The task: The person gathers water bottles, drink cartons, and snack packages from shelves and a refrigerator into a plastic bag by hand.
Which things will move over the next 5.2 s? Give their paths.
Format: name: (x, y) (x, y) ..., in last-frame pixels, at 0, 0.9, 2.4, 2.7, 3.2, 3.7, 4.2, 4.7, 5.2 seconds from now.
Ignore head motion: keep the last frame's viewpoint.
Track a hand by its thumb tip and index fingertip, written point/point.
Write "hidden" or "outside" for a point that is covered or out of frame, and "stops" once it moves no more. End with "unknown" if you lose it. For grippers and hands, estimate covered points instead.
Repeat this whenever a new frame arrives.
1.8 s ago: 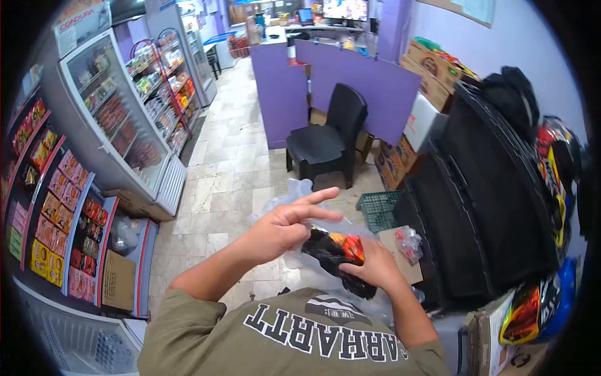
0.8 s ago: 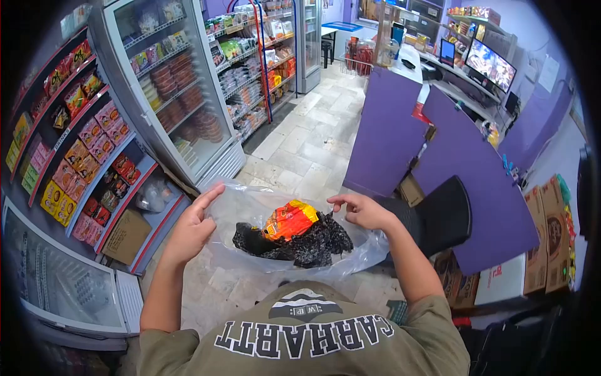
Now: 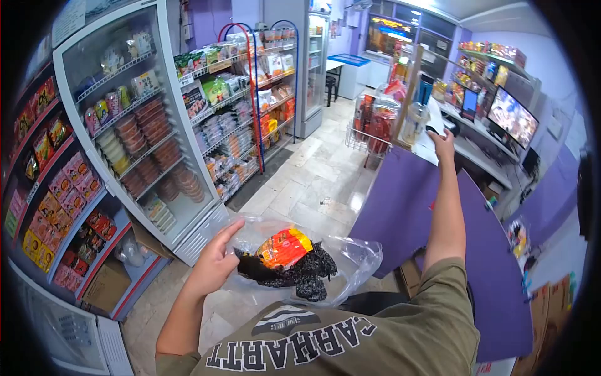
large clear plastic bag: (305, 261) (301, 239) (299, 327) (304, 333) (314, 347) (345, 369) (390, 368) (422, 331) (416, 330)
crumpled black plastic bag: (296, 270) (308, 239) (288, 357) (286, 355) (300, 370) outside outside (443, 346) (436, 337)
orange and yellow snack wrapper: (285, 247) (301, 229) (332, 319) (329, 327) (342, 339) (375, 370) (401, 356) (431, 319) (423, 317)
clear plastic cup with black straw: (413, 124) (369, 197) (285, 278) (300, 279) (307, 296) (356, 327) (396, 354) (421, 334) (414, 325)
left hand: (234, 257)/(241, 221) (255, 220)/(269, 194) (264, 295)/(297, 280) (274, 305)/(309, 289) (289, 315)/(325, 301) (342, 350)/(374, 336) (398, 344)/(415, 326) (409, 330)/(415, 307) (411, 331)/(415, 309)
right hand: (427, 133)/(443, 130) (385, 205)/(410, 169) (286, 284)/(292, 279) (292, 290)/(297, 282) (294, 306)/(312, 297) (341, 333)/(359, 326) outside/(392, 368) (436, 365)/(437, 362) (436, 353)/(436, 352)

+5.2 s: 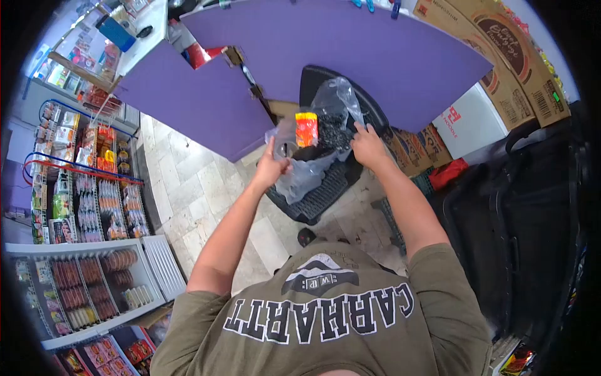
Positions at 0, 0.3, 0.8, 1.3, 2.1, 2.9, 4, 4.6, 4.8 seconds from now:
small clear bag of colorful wrappers: outside outside outside outside outside (535, 155) (360, 206) (379, 158) (379, 138)
left hand: (288, 160)/(271, 138) (288, 161)/(273, 136) (262, 72)/(251, 53) outside outside outside (327, 252)/(331, 157) (370, 184)/(360, 159) (368, 152)/(355, 121)
right hand: (354, 146)/(357, 144) (349, 147)/(351, 143) (326, 43)/(321, 33) outside outside (565, 198)/(564, 195) (350, 261)/(355, 256) (373, 206)/(380, 136) (385, 163)/(382, 117)

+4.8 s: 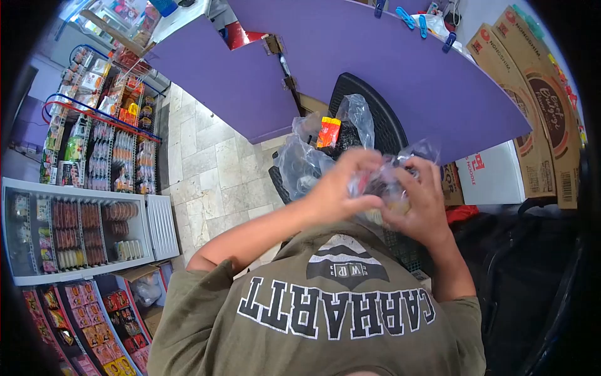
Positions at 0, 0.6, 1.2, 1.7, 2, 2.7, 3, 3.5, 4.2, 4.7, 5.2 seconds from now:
large clear plastic bag: (321, 149) (322, 166) (324, 168) (318, 142) (330, 158) (332, 151) (332, 151) (342, 160) (333, 161) (305, 186) (306, 190)
crumpled black plastic bag: (347, 137) (347, 137) (347, 137) (347, 137) (347, 137) hidden hidden hidden (355, 156) hidden hidden
orange and yellow snack wrapper: (329, 133) (329, 133) (329, 133) (329, 133) (329, 133) (329, 133) (329, 133) (329, 133) (340, 148) hidden hidden
small clear bag of colorful wrappers: (390, 183) (315, 148) (291, 160) (291, 157) (302, 167) (310, 155) (310, 155) (312, 156) (314, 156) (297, 165) (284, 172)
red and white plastic bag: (438, 48) (438, 48) (438, 48) (438, 48) (438, 48) (438, 48) (438, 48) (433, 43) (540, 92) (315, 179) (333, 194)
left hand: (374, 195)/(371, 159) (291, 154)/(289, 132) (277, 173)/(282, 145) (264, 172)/(276, 146) (273, 176)/(290, 160) (297, 130)/(306, 120) (359, 89)/(364, 74) (329, 150)/(312, 139) (387, 184)/(391, 148) (347, 233)/(368, 216) (323, 233)/(337, 224)
right hand: (390, 207)/(400, 164) (340, 161)/(348, 142) (298, 161)/(304, 148) (288, 164)/(291, 154) (296, 181)/(303, 157) (474, 79)/(471, 75) (458, 47)/(450, 40) (461, 27)/(453, 23) unknown

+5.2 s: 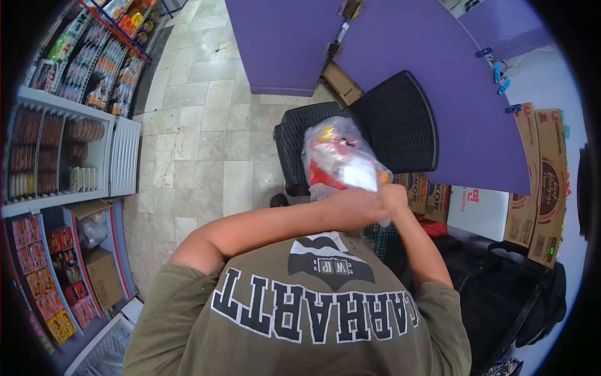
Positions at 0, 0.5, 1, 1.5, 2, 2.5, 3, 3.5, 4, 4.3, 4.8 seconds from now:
large clear plastic bag: (340, 164) (344, 166) (357, 155) (355, 159) (356, 157) (365, 159) (370, 151) (373, 151) (294, 146) (311, 167) (375, 271)
small clear bag of colorful wrappers: (333, 139) hidden hidden hidden hidden hidden (372, 137) (381, 129) hidden hidden hidden
red and white plastic bag: (343, 174) (353, 180) (362, 172) (353, 178) (357, 178) (370, 177) (376, 176) (375, 174) (291, 158) (307, 178) (369, 266)
left hand: (370, 218)/(387, 213) (345, 167)/(339, 157) (362, 156)/(355, 151) (348, 143)/(343, 140) (359, 149)/(353, 148) (368, 168)/(351, 163) (377, 148)/(363, 161) (361, 139)/(355, 146) (277, 131)/(273, 125) (303, 158)/(305, 147) (335, 280)/(342, 279)
right hand: (380, 192)/(380, 178) (386, 194)/(377, 183) (358, 177)/(366, 152) (357, 171)/(361, 164) (359, 159)/(367, 152) (364, 150)/(369, 148) (368, 177)/(371, 149) (365, 182)/(365, 151) (384, 227)/(397, 222) (353, 242)/(368, 232) (346, 281)/(360, 272)

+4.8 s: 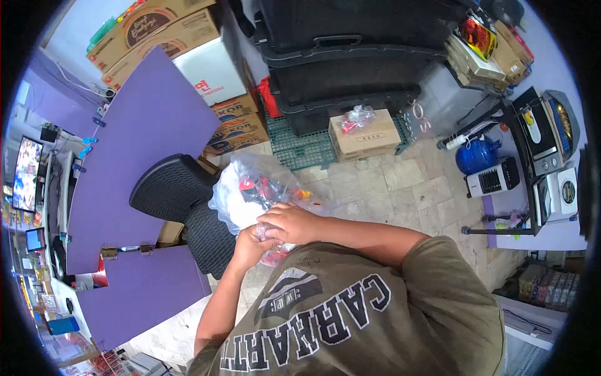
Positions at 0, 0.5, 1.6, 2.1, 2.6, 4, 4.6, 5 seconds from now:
large clear plastic bag: (258, 202) (380, 210) (423, 209) (425, 200) (371, 213) (175, 265) (163, 257) (196, 245)
small clear bag of colorful wrappers: hidden (385, 193) (417, 190) (417, 186) hidden hidden hidden hidden
red and white plastic bag: (252, 214) (384, 238) (427, 241) (431, 235) (371, 206) (204, 272) (190, 264) (226, 266)
left hand: (278, 241)/(276, 234) (387, 218)/(383, 225) (429, 214)/(419, 205) (424, 206)/(416, 214) (326, 210)/(338, 211) (161, 263)/(173, 263) (154, 246)/(151, 241) (181, 227)/(179, 219)
right hand: (270, 234)/(261, 221) (394, 226)/(395, 214) (417, 218)/(412, 213) (428, 219)/(422, 208) (459, 207)/(466, 190) (183, 247)/(181, 235) (161, 240)/(148, 241) (205, 223)/(198, 214)

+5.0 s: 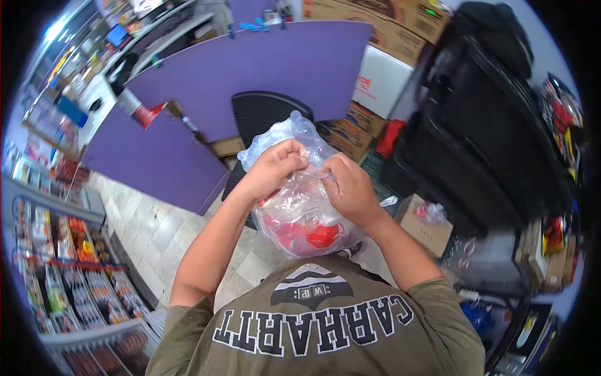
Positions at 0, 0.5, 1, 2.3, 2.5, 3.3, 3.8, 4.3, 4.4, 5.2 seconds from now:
large clear plastic bag: (300, 188) (435, 259) (477, 326) (478, 335) (482, 335) (476, 322) (445, 304) (374, 266) (346, 255) (231, 220)
small clear bag of colorful wrappers: hidden (446, 229) (494, 306) (494, 321) (497, 323) (486, 307) (450, 282) (371, 240) hidden hidden
red and white plastic bag: (305, 224) (415, 289) (457, 348) (461, 346) (463, 350) (456, 342) (434, 326) (377, 284) (352, 264) (231, 224)
left hand: (304, 165)/(307, 158) (430, 248)/(432, 241) (485, 319)/(481, 315) (493, 318)/(498, 314) (485, 333)/(495, 324) (481, 320)/(466, 322) (454, 312)/(452, 302) (376, 260)/(371, 258) (334, 241)/(332, 239) (187, 239)/(194, 238)
right hand: (324, 181)/(329, 171) (441, 255)/(441, 246) (487, 329)/(487, 327) (480, 329)/(479, 322) (479, 336)/(475, 330) (472, 335)/(478, 328) (442, 309)/(443, 307) (400, 260)/(409, 250) (401, 242)/(411, 229) (254, 24)/(256, 15)

